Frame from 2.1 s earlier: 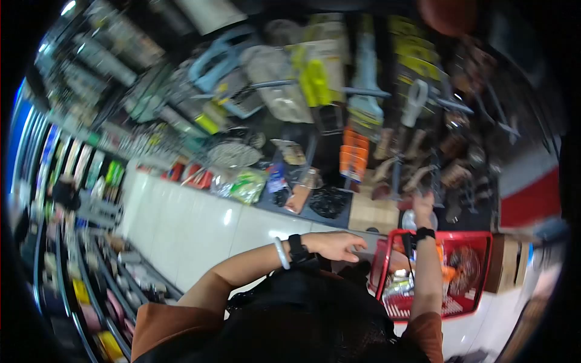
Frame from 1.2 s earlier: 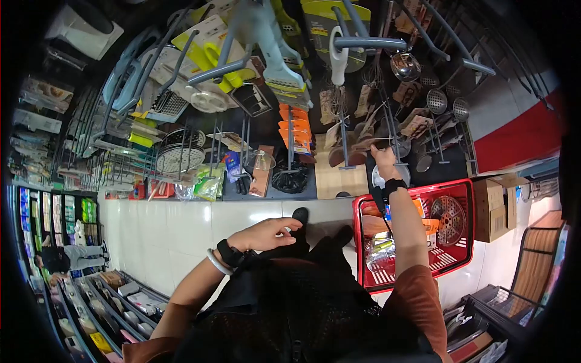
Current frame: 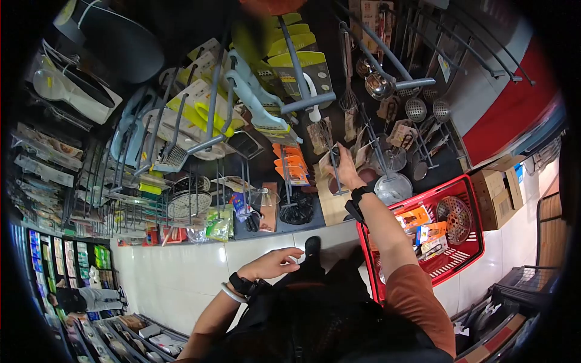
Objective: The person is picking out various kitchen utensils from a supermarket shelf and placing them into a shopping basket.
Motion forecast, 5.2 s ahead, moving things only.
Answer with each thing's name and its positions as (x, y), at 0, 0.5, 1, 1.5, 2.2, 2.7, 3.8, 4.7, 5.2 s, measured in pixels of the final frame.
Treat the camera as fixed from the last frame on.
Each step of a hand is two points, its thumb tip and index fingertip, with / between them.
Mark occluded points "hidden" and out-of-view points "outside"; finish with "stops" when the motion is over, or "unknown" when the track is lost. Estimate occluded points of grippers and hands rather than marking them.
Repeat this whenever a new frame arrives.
black-handled metal spatula on card: (333, 163) (338, 186) (329, 212) (330, 232) (318, 215) (315, 230) (316, 233) (295, 225) (290, 222)
left hand: (298, 267)/(303, 254) (303, 257)/(307, 241) (306, 254)/(313, 227) (328, 239)/(333, 225) (259, 189)/(263, 172) (255, 213)/(248, 180) (245, 239)/(240, 229) (213, 204)/(224, 184) (230, 209)/(223, 192)
right hand: (328, 166)/(340, 142) (329, 187)/(340, 177) (325, 213)/(333, 205) (323, 239)/(337, 225) (360, 242)/(362, 232) (369, 252)/(369, 241) (390, 250)/(388, 252) (369, 255)/(366, 252) (357, 257)/(354, 253)

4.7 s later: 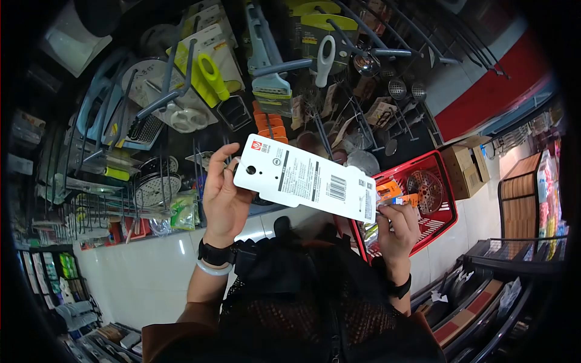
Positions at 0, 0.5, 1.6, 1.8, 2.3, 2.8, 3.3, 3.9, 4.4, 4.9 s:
black-handled metal spatula on card: (320, 185) (311, 184) (329, 174) (330, 173) (331, 173) (330, 176) (330, 177) (326, 179) (325, 183) (327, 185)
left hand: (225, 168)/(234, 145) (241, 174)/(232, 155) (269, 118)/(285, 100) (272, 116)/(287, 95) (275, 116)/(286, 95) (275, 119)/(288, 101) (273, 118)/(289, 106) (268, 120)/(283, 110) (268, 126)/(282, 116) (269, 130)/(284, 120)
right hand: (383, 214)/(385, 209) (371, 217)/(372, 212) (358, 228)/(361, 219) (357, 229)/(360, 222) (358, 230)/(361, 224) (356, 232)/(360, 226) (357, 232)/(361, 228) (354, 235)/(359, 231) (356, 236)/(359, 233) (355, 238)/(360, 237)

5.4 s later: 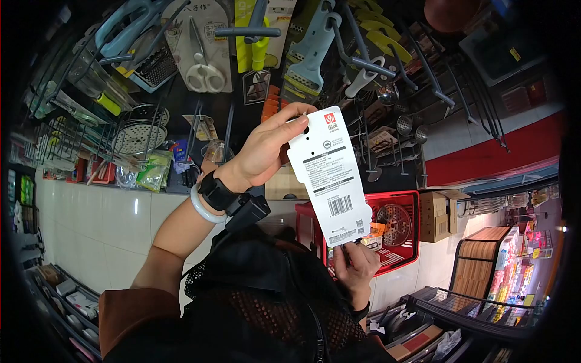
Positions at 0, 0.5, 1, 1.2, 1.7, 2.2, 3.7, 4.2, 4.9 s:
black-handled metal spatula on card: (333, 186) (332, 185) (332, 183) (331, 181) (330, 180) (329, 175) (321, 199) (329, 209) (310, 186)
left hand: (303, 116)/(318, 112) (303, 114)/(317, 111) (303, 112)/(316, 110) (302, 111)/(316, 109) (301, 111)/(314, 108) (285, 112)/(308, 107) (288, 177)/(303, 161) (324, 211)/(339, 207) (287, 201)/(299, 183)
right hand: (338, 247)/(344, 245) (338, 245)/(344, 243) (338, 243)/(344, 242) (337, 242)/(344, 241) (337, 240)/(342, 239) (342, 230)/(344, 226) (330, 217)/(335, 205) (313, 217)/(326, 198) (310, 185)/(319, 183)

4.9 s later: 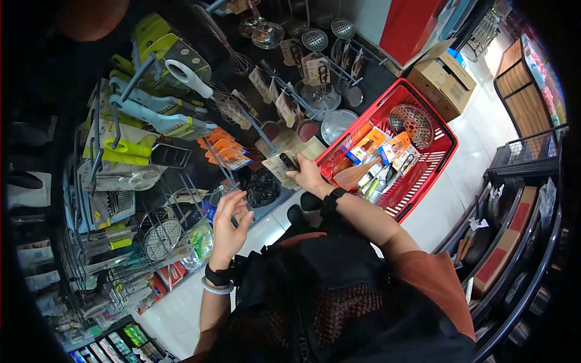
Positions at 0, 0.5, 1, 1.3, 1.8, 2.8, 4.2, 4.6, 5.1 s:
black-handled metal spatula on card: (289, 170) (287, 169) (287, 166) (291, 167) (290, 166) (282, 169) (266, 136) stops
left hand: (252, 215)/(247, 195) (244, 225)/(236, 207) (238, 231)/(231, 213) (236, 234)/(229, 216) (235, 235)/(227, 220) (265, 174)/(263, 158) (259, 147)/(253, 133) (268, 176)/(267, 151) (265, 192)/(265, 169)
right hand: (287, 170)/(295, 160) (279, 161)/(285, 150) (278, 157)/(281, 146) (283, 158)/(288, 150) (282, 160)/(285, 150) (282, 158)/(282, 147) (301, 151)/(297, 130) (370, 171)/(376, 170) (367, 154)/(368, 153)

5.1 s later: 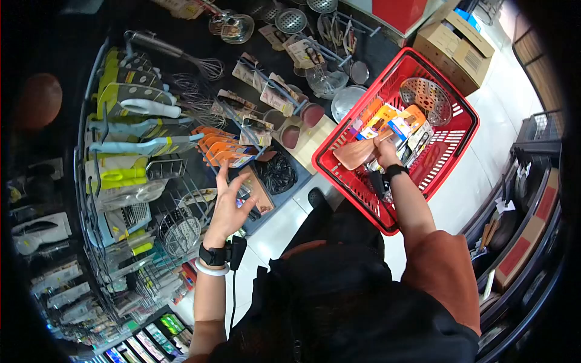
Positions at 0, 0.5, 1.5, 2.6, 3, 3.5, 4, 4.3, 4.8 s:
wooden spatula with orange card: (379, 139) (251, 201) (250, 217) (245, 196) (232, 175) (242, 165) stops
mesh skimmer on card: (409, 152) (409, 152) (409, 152) (409, 152) (409, 152) (409, 152) (402, 158) (404, 152) (352, 120)
left hand: (252, 198)/(249, 175) (233, 216)/(196, 177) (253, 202)/(251, 196) (232, 177)/(234, 173) (226, 168)/(230, 164) (232, 184)/(224, 179) (243, 207)/(237, 198) (268, 211)/(270, 197) (321, 159)/(291, 90)
right hand: (375, 136)/(377, 135) (309, 186)/(306, 177) (262, 202)/(260, 190) (251, 181)/(252, 164) (294, 192)/(293, 173) (392, 180)/(396, 173) (395, 168)/(398, 168) (398, 157)/(397, 157) (325, 152)/(323, 148)

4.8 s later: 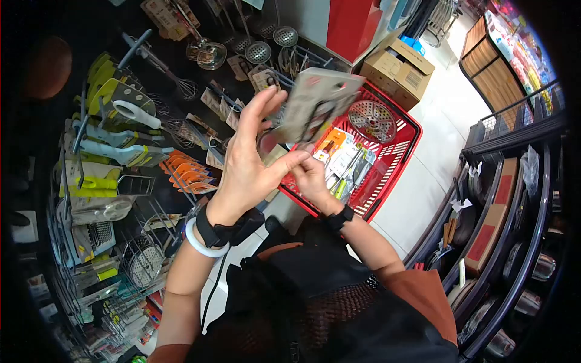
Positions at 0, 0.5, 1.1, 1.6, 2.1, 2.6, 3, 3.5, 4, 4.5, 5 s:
mesh skimmer on card: (310, 132) (271, 176) (262, 156) (281, 117) (278, 109) (270, 100) (268, 99) (268, 99) (268, 99) hidden hidden
round perforated steel steamer plate: (372, 121) (372, 121) (372, 121) (372, 121) (372, 121) (372, 121) (371, 119) (375, 122) (311, 196) (194, 284) (175, 280)
left hand: (293, 149)/(275, 95) (259, 180)/(260, 175) (251, 160)/(250, 155) (272, 134)/(275, 117) (279, 114)/(288, 92) (278, 102)/(275, 84) (277, 100)/(275, 83) (299, 118)/(297, 99) (241, 233)/(206, 196) (172, 301)/(170, 296) (151, 293)/(152, 290)
right hand: (287, 163)/(285, 159) (265, 187)/(266, 173) (271, 152)/(271, 144) (289, 120)/(293, 111) (291, 114)/(298, 107) (308, 100)/(315, 90) (385, 126)/(396, 119) (388, 126)/(388, 123) (341, 177)/(343, 169) (180, 283)/(173, 278) (162, 279)/(163, 277)

